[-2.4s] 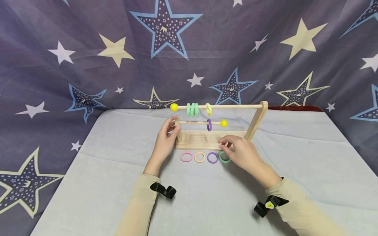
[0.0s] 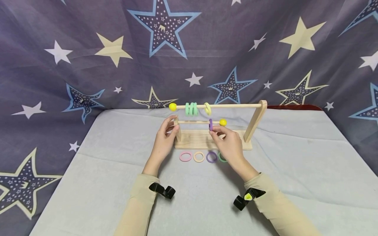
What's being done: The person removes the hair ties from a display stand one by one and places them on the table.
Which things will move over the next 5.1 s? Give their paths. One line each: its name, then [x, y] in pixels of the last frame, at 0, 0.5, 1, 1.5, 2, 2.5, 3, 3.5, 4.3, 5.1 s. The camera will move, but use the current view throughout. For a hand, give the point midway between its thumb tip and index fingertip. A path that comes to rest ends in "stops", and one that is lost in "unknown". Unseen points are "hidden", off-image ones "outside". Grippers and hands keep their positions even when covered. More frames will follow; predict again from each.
purple hair tie: [211, 125] [214, 125] [217, 125] [220, 123] [221, 123] [226, 123] [228, 127] [231, 132] [228, 161] [225, 160]
right hand: [207, 131] [209, 130] [213, 131] [215, 129] [218, 128] [221, 129] [224, 132] [229, 137] [233, 150] [226, 157]

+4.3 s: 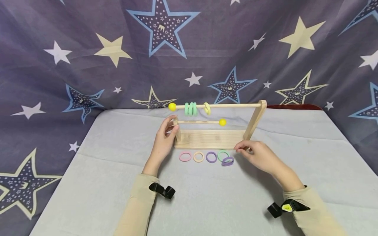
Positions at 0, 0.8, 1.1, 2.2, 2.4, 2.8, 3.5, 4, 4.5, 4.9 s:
purple hair tie: [227, 161] [225, 159] [226, 161] [237, 159] stops
right hand: [233, 150] [226, 157] [226, 157] [237, 151] [240, 145] [247, 135] [258, 123] [252, 120] [246, 121] [247, 121]

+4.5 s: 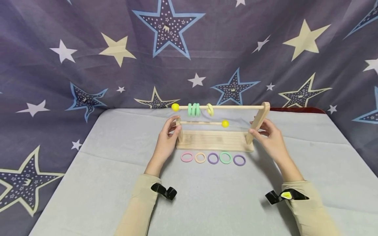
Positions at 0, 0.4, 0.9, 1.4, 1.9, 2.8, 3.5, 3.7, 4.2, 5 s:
mint green hair tie: [190, 109] [190, 109] [190, 109] [190, 109] [190, 109] [188, 109] [182, 108] [180, 108] [173, 107] [176, 115]
left hand: [176, 121] [177, 121] [174, 118] [180, 118] [183, 116] [186, 115] [180, 113] [177, 113] [171, 113] [175, 121]

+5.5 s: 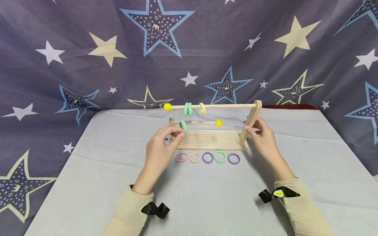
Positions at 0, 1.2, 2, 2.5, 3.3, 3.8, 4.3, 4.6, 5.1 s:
mint green hair tie: [183, 126] [214, 155] [230, 164] [235, 167] [237, 172] stops
left hand: [180, 132] [209, 159] [224, 166] [229, 171] [231, 175] [230, 175] [231, 168] [230, 159] [222, 145]

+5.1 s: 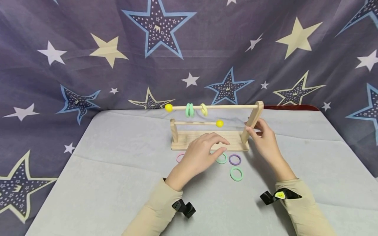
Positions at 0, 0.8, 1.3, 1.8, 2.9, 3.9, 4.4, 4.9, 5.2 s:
mint green hair tie: [188, 109] [188, 109] [188, 109] [188, 109] [188, 111] [177, 108] [165, 108] [162, 109] [165, 111]
left hand: [223, 146] [198, 125] [187, 121] [180, 118] [186, 117] [173, 114] [165, 113] [161, 115] [164, 118]

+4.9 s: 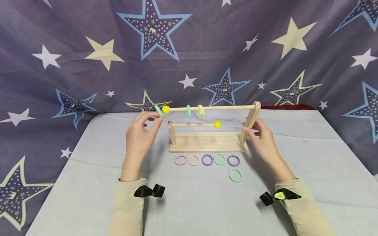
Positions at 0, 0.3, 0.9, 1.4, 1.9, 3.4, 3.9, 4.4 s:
mint green hair tie: [159, 111] [162, 113] [179, 124] [193, 131] [205, 139] [223, 161] [223, 168] [223, 173]
left hand: [158, 117] [161, 120] [178, 132] [190, 137] [200, 144] [217, 166] [218, 172] [217, 176]

